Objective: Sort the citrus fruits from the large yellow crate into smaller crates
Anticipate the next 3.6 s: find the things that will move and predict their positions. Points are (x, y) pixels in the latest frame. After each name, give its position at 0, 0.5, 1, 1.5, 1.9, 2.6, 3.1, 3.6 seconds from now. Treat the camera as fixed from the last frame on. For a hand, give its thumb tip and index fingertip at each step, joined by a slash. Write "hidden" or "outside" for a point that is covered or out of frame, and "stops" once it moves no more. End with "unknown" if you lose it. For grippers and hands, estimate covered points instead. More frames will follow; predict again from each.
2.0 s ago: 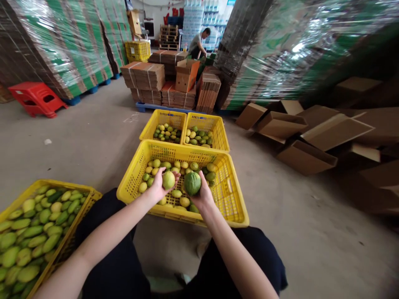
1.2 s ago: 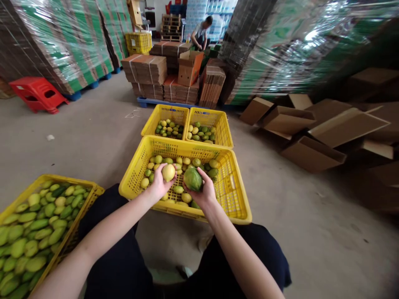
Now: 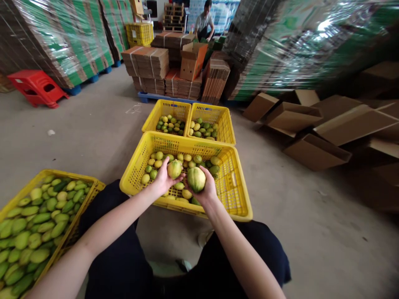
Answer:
small yellow-green lemon: (175, 169) (175, 165) (179, 166) (179, 168) (178, 170) (181, 164) (181, 166) (176, 168)
large dark green citrus with pale patch: (196, 179) (195, 172) (197, 168) (193, 174) (192, 178) (199, 167) (196, 172) (197, 176)
left hand: (171, 158)/(180, 163) (174, 156)/(182, 164) (184, 170)/(176, 159) (181, 159)/(179, 165) (179, 158)/(182, 173) (188, 174)/(184, 159) (178, 160)/(180, 160) (176, 161)/(181, 162)
right hand: (198, 167)/(195, 169) (200, 164)/(194, 165) (190, 173)/(198, 162) (192, 165)/(193, 163) (193, 167)/(183, 173) (191, 172)/(203, 158) (199, 167)/(195, 165) (199, 169)/(197, 168)

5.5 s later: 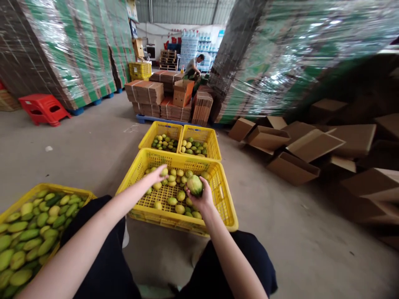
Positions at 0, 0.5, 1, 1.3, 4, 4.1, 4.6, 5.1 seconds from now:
large dark green citrus with pale patch: (195, 185) (200, 201) (188, 195) (202, 128) hidden hidden hidden hidden
light green lemon: hidden hidden hidden hidden hidden (166, 171) (168, 160) (173, 165)
left hand: (168, 161)/(170, 164) (158, 198)/(156, 205) (155, 200)/(154, 204) (155, 199)/(155, 202) unknown
right hand: (198, 176)/(193, 178) (202, 192)/(199, 193) (191, 182)/(187, 182) (203, 151)/(201, 152) (189, 170)/(188, 172) (190, 167)/(189, 166) (180, 174)/(189, 159) (183, 175)/(195, 161)

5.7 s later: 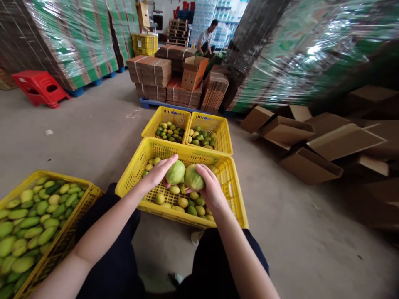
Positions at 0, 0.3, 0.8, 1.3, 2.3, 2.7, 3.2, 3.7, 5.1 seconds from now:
light green lemon: (175, 172) (177, 173) (181, 162) (181, 160) (169, 159) (173, 161) (168, 160) (173, 161) (175, 161)
large ridged green citrus: (195, 177) (195, 177) (201, 167) (203, 164) (198, 171) (195, 168) (198, 174) stops
left hand: (179, 154)/(179, 172) (180, 155)/(179, 177) (188, 170)/(182, 154) (187, 169)/(182, 151) (167, 148)/(174, 150) (170, 151)/(178, 152) (166, 152)/(175, 153) (170, 149)/(176, 152) (172, 155)/(181, 154)
right hand: (195, 163)/(192, 168) (194, 163)/(189, 168) (190, 171)/(201, 157) (191, 170)/(206, 154) (200, 159)/(202, 161) (202, 160)/(196, 158) (199, 159)/(197, 163) (201, 165)/(199, 162) (201, 167)/(201, 164)

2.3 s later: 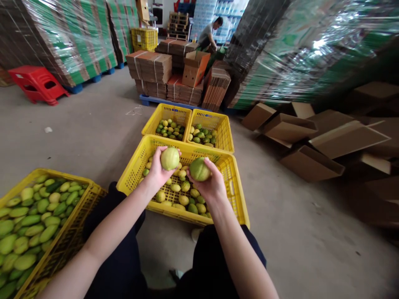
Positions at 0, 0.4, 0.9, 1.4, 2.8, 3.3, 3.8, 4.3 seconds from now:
light green lemon: (170, 158) (174, 160) (169, 158) (174, 159) (176, 159) (175, 165) stops
left hand: (168, 146)/(175, 149) (172, 149)/(179, 150) (167, 150)/(176, 151) (172, 148)/(178, 150) (173, 153)/(182, 152) (176, 154)/(184, 155) (175, 150)/(177, 153) (175, 150)/(179, 152)

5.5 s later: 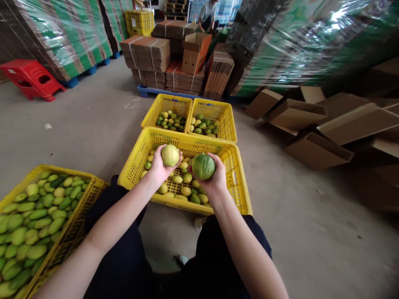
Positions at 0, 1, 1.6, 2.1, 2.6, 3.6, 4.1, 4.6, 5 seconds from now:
light green lemon: (170, 155) (168, 155) (171, 155) (171, 157) (173, 158) (174, 154) (178, 151) (180, 147) (184, 149)
large ridged green citrus: (203, 167) (204, 169) (200, 163) (201, 163) (197, 165) (200, 161) (197, 161) (200, 157) (206, 152)
left hand: (167, 144)/(172, 144) (163, 146)/(171, 144) (166, 146)/(172, 144) (171, 144)/(173, 145) (175, 143)/(178, 146) (167, 146)/(175, 145) (170, 144)/(183, 150) (184, 146)/(178, 138) (189, 160)/(185, 140)
right hand: (206, 154)/(206, 155) (210, 157)/(202, 154) (205, 150)/(204, 152) (208, 152)/(200, 153) (201, 155)/(195, 154) (206, 155)/(195, 152) (203, 155)/(190, 154) (203, 150)/(203, 150) (202, 158)/(209, 143)

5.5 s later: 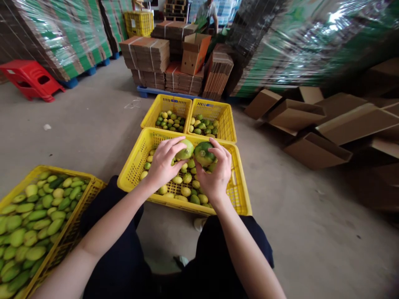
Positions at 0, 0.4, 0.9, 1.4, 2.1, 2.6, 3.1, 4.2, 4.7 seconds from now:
light green lemon: (184, 149) (183, 149) (181, 157) (178, 158) (175, 155) (166, 153) (174, 158) (170, 155) (173, 159)
large ridged green citrus: (204, 154) (203, 153) (201, 160) (198, 163) (198, 162) (201, 165) (201, 166) (199, 168) (198, 169)
left hand: (185, 163)/(184, 147) (188, 161)/(182, 146) (180, 154)/(182, 144) (186, 154)/(182, 152) (170, 146)/(179, 146) (165, 143)/(175, 146) (171, 145)/(179, 148) (172, 144)/(173, 146) (171, 150)/(180, 148)
right hand: (201, 160)/(204, 147) (196, 160)/(202, 148) (202, 153)/(201, 149) (192, 154)/(200, 156) (205, 155)/(200, 152) (204, 152)/(202, 154) (205, 154)/(201, 155) (200, 153)/(202, 155) (199, 155)/(198, 156)

